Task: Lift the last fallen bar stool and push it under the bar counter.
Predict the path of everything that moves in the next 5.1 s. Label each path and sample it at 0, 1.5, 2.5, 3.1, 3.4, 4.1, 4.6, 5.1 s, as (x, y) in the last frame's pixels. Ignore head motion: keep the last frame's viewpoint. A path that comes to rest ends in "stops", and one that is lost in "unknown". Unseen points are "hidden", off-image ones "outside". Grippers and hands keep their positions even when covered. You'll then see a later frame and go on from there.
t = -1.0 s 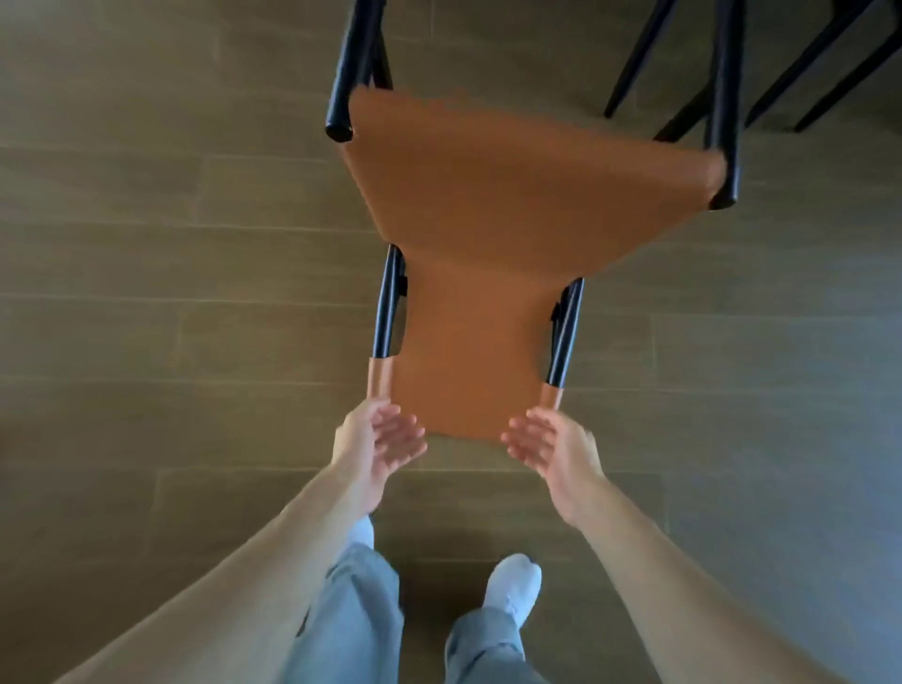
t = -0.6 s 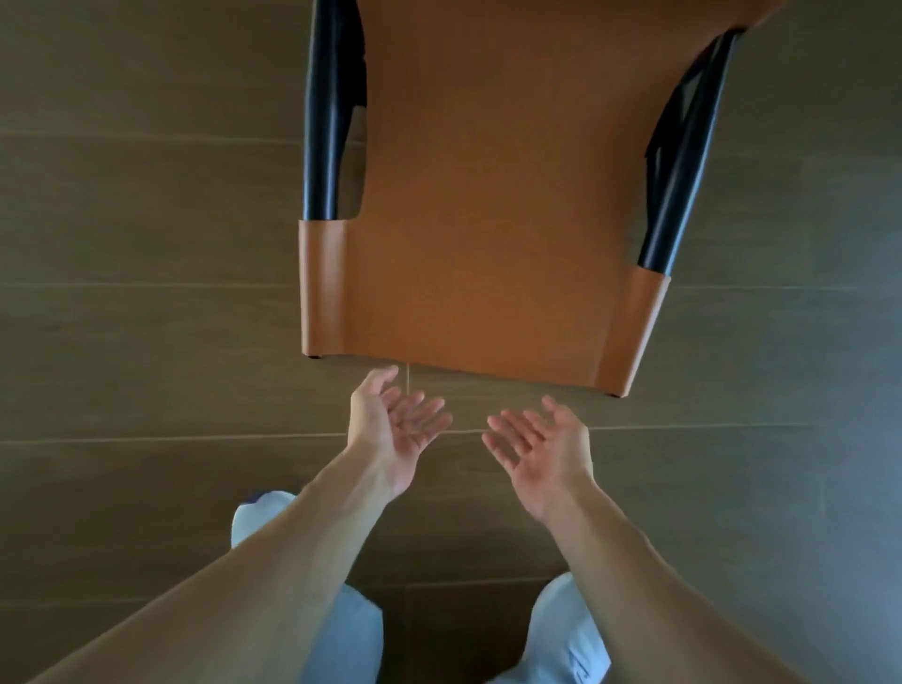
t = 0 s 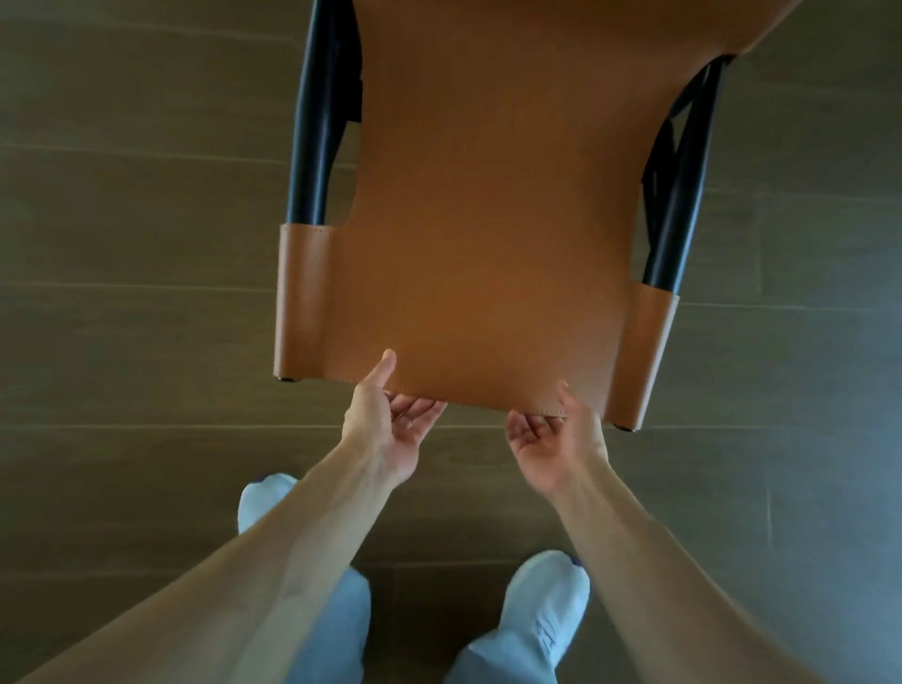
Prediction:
tan leather bar stool with black frame: (507, 127) outside outside outside outside outside outside hidden

